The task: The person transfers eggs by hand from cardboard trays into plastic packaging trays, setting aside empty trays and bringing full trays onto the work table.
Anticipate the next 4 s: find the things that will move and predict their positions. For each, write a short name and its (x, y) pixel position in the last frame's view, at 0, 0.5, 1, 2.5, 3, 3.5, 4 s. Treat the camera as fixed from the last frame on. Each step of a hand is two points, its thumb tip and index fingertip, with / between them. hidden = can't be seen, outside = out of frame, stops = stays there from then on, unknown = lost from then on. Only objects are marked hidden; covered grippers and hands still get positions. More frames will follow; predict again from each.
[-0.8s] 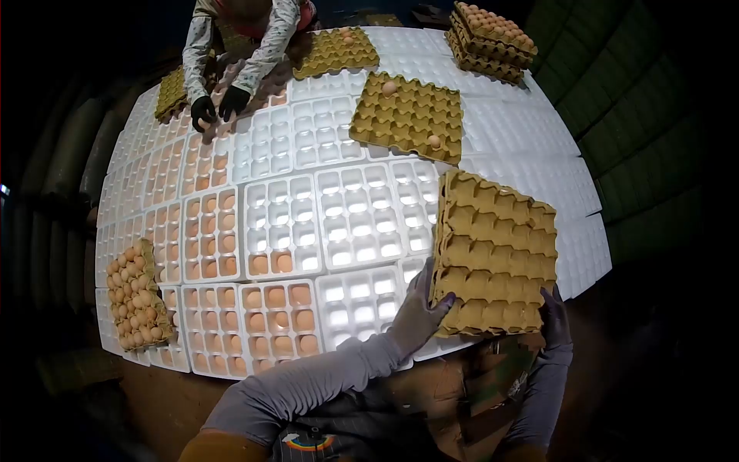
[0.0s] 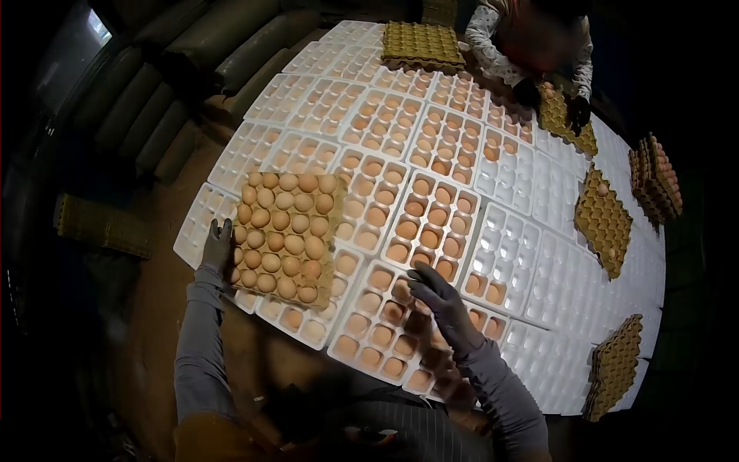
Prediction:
cardboard tray of brown eggs: (285, 237) (286, 239) (377, 291) (378, 299) stops
handful of brown eggs: hidden hidden (348, 251) (348, 251) (341, 243) (335, 261) hidden
handful of brown eggs: hidden hidden hidden hidden hidden (387, 262) (527, 296)
left hand: (229, 225)/(222, 220) (233, 232)/(240, 229) (318, 263)/(319, 252) (340, 232)/(343, 222) (343, 250)/(342, 230) (336, 281)/(345, 255) (493, 268)/(500, 256)
right hand: (426, 285)/(423, 267) (329, 246)/(345, 234) (435, 305)/(448, 289) (363, 252)/(365, 245) (363, 282)/(364, 267) (376, 282)/(376, 265) (520, 302)/(527, 288)

